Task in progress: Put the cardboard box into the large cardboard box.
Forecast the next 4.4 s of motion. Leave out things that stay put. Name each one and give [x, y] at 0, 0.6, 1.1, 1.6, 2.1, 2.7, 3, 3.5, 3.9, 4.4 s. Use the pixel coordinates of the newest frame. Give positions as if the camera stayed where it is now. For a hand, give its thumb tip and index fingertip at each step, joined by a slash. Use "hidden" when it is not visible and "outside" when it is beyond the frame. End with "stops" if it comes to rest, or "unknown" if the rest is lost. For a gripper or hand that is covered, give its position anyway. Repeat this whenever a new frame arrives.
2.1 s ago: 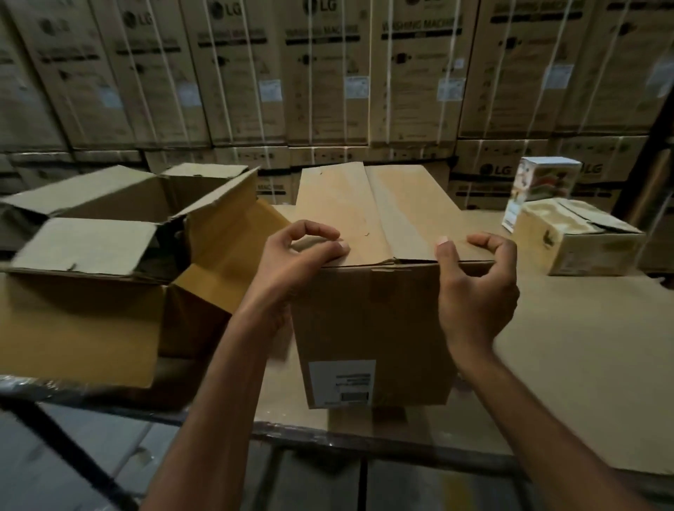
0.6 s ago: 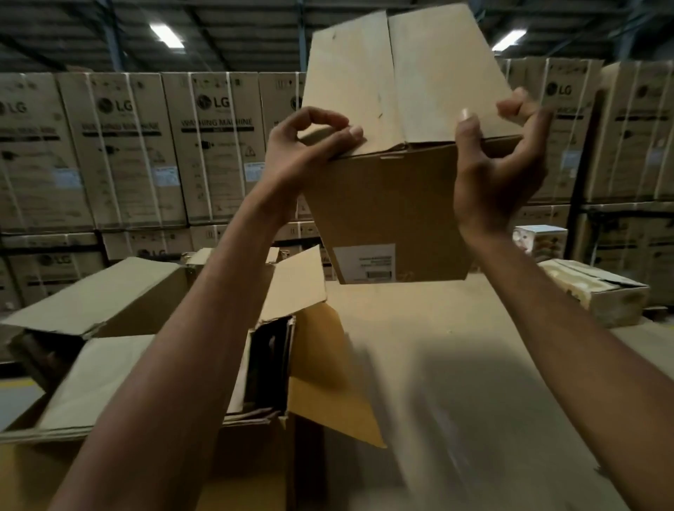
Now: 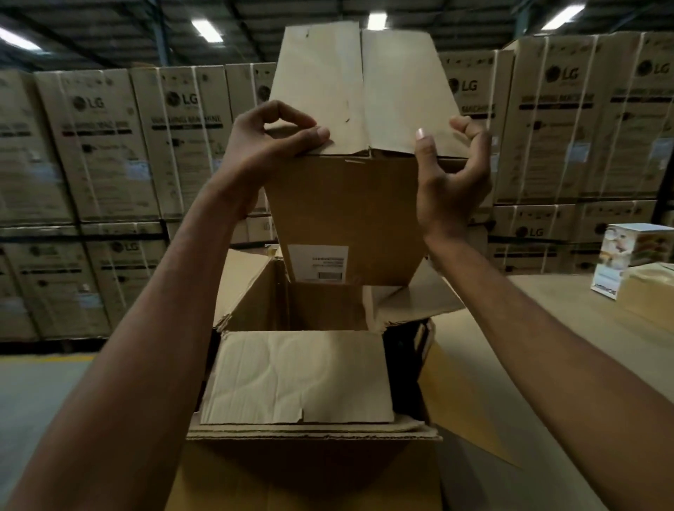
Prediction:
plain brown cardboard box with barcode label: [358, 158] [294, 188] [284, 237] [296, 273] [299, 294] [295, 300] [287, 298] [289, 305] [314, 298] [318, 302]
left hand: [328, 133]/[311, 127] [257, 150]/[247, 148] [252, 187]/[245, 191] [273, 229]/[268, 233] [289, 288]/[286, 280] [278, 269]/[287, 243] [202, 232]/[199, 228] [236, 266]/[238, 267] [336, 284]/[350, 273] [353, 281]/[361, 276]
right hand: [426, 134]/[450, 124] [352, 142]/[365, 138] [339, 180]/[347, 179] [342, 225]/[346, 231] [336, 277]/[343, 280] [291, 247]/[281, 256] [237, 256]/[221, 248] [272, 274]/[266, 269] [352, 271]/[351, 267] [370, 279]/[365, 275]

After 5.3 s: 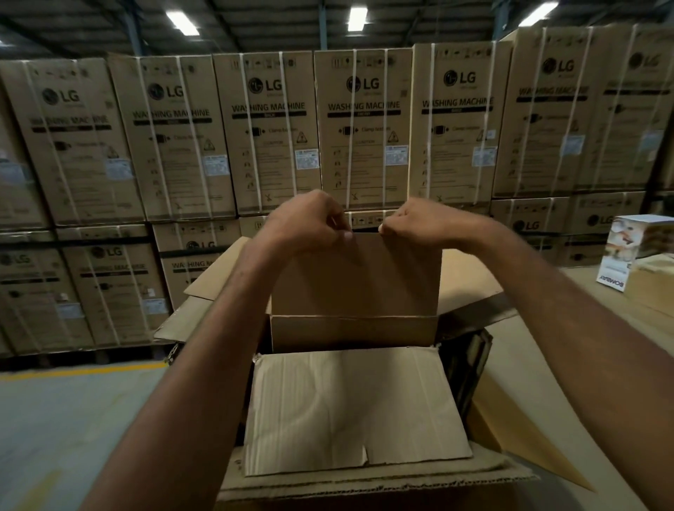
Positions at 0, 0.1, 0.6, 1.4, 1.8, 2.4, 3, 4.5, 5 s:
plain brown cardboard box with barcode label: [356, 297] [356, 299] [347, 317] [343, 328] [343, 335] [345, 328] [352, 312] stops
left hand: [350, 236]/[349, 234] [351, 254]/[352, 249] [337, 335]/[343, 330] [327, 266]/[325, 230] [315, 264]/[317, 241] [318, 262]/[320, 238] [345, 263]/[341, 245] outside outside
right hand: [378, 222]/[390, 249] [385, 238]/[392, 264] [388, 342]/[380, 333] [354, 264]/[346, 234] [358, 260]/[352, 251] [365, 258]/[355, 247] [389, 273]/[378, 261] outside outside

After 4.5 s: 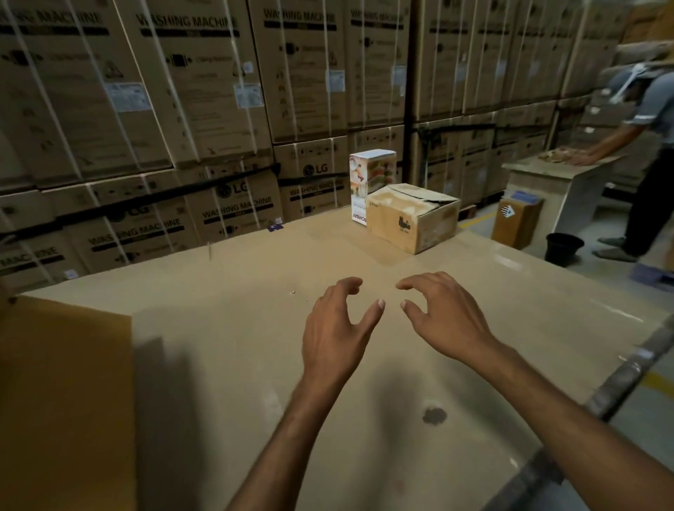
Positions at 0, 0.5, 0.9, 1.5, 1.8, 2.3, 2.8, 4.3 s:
small worn cardboard box with tape patches: [413, 217] [413, 217] [413, 217] [401, 229] [399, 233] [390, 244] [351, 258] outside
left hand: [384, 298]/[361, 278] [429, 244]/[415, 236] [447, 214]/[432, 217] [433, 200]/[417, 202] [427, 205]/[404, 214] [417, 211]/[400, 215] [398, 250]/[366, 245] unknown
right hand: [405, 299]/[399, 283] [445, 239]/[439, 230] [461, 218]/[456, 215] [444, 190]/[445, 190] [437, 197]/[446, 192] [443, 202]/[451, 194] [433, 245]/[443, 225] unknown

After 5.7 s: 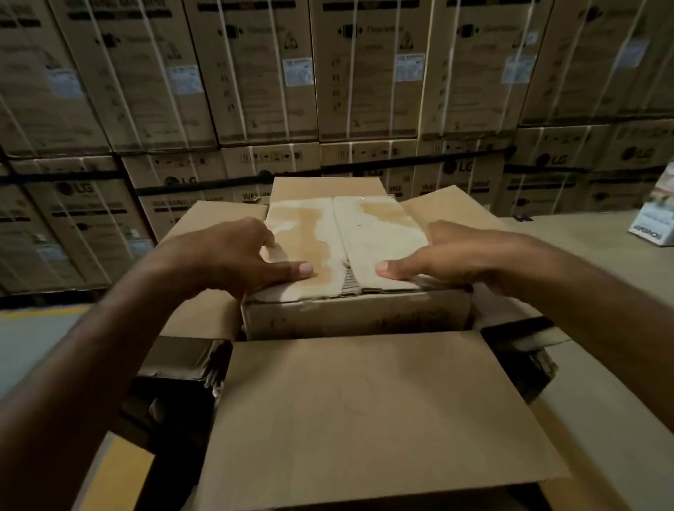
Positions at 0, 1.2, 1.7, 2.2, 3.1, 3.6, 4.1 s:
small worn cardboard box with tape patches: [350, 269] hidden [337, 316] [356, 312] [335, 314] [331, 313] [339, 319]

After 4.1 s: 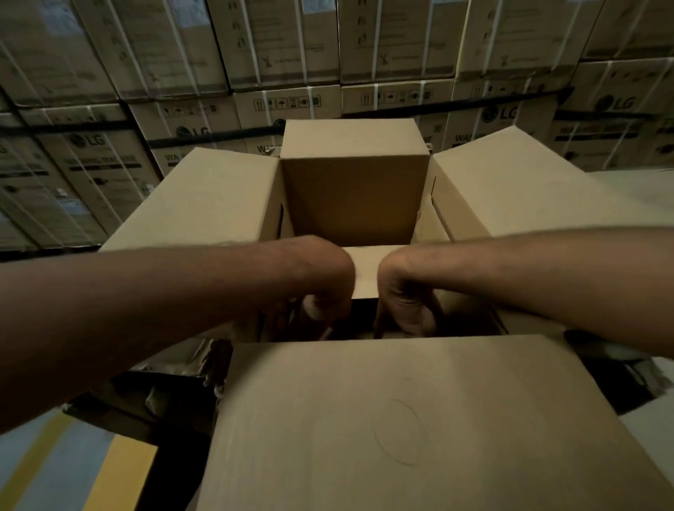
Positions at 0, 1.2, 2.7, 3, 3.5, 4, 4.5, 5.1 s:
small worn cardboard box with tape patches: [364, 295] [365, 278] [358, 226] [358, 222] [371, 222] [298, 211] [298, 211] hidden
left hand: [303, 323]/[315, 318] [309, 260]/[324, 244] [296, 290]/[301, 280] [288, 287]/[279, 284] [344, 274]/[333, 262] [671, 250]/[623, 228] outside outside
right hand: [429, 346]/[411, 332] [400, 286]/[368, 225] [426, 301]/[412, 285] [444, 300]/[435, 295] [477, 247]/[453, 234] outside outside outside

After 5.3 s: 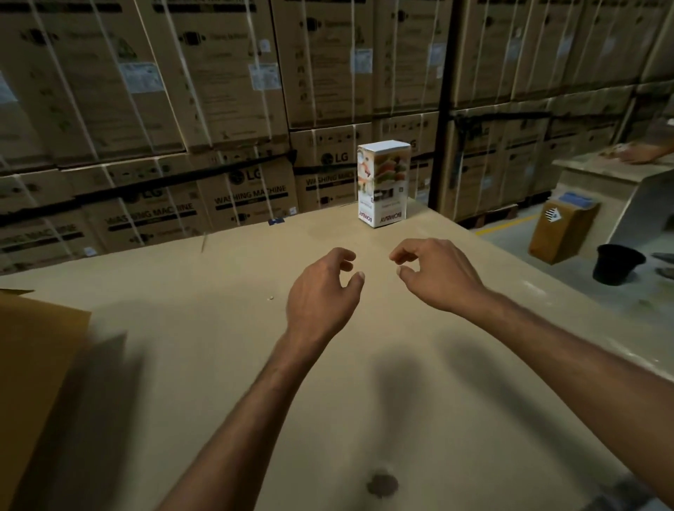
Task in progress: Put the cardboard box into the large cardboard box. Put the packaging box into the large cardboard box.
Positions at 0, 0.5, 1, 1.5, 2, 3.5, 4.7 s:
white printed Bombay packaging box: [383, 183] [383, 183] [383, 183] [383, 183] [383, 183] [380, 188] [429, 235]
left hand: [366, 266]/[357, 250] [502, 271]/[479, 255] [638, 297]/[605, 274] [646, 221]/[624, 207] [605, 183]/[586, 172] [400, 145]/[385, 150] [494, 203]/[478, 210]
right hand: [405, 268]/[395, 257] [514, 258]/[500, 246] [622, 284]/[604, 270] [634, 220]/[619, 209] [594, 180]/[582, 168] [420, 143]/[417, 145] [492, 192]/[480, 192]

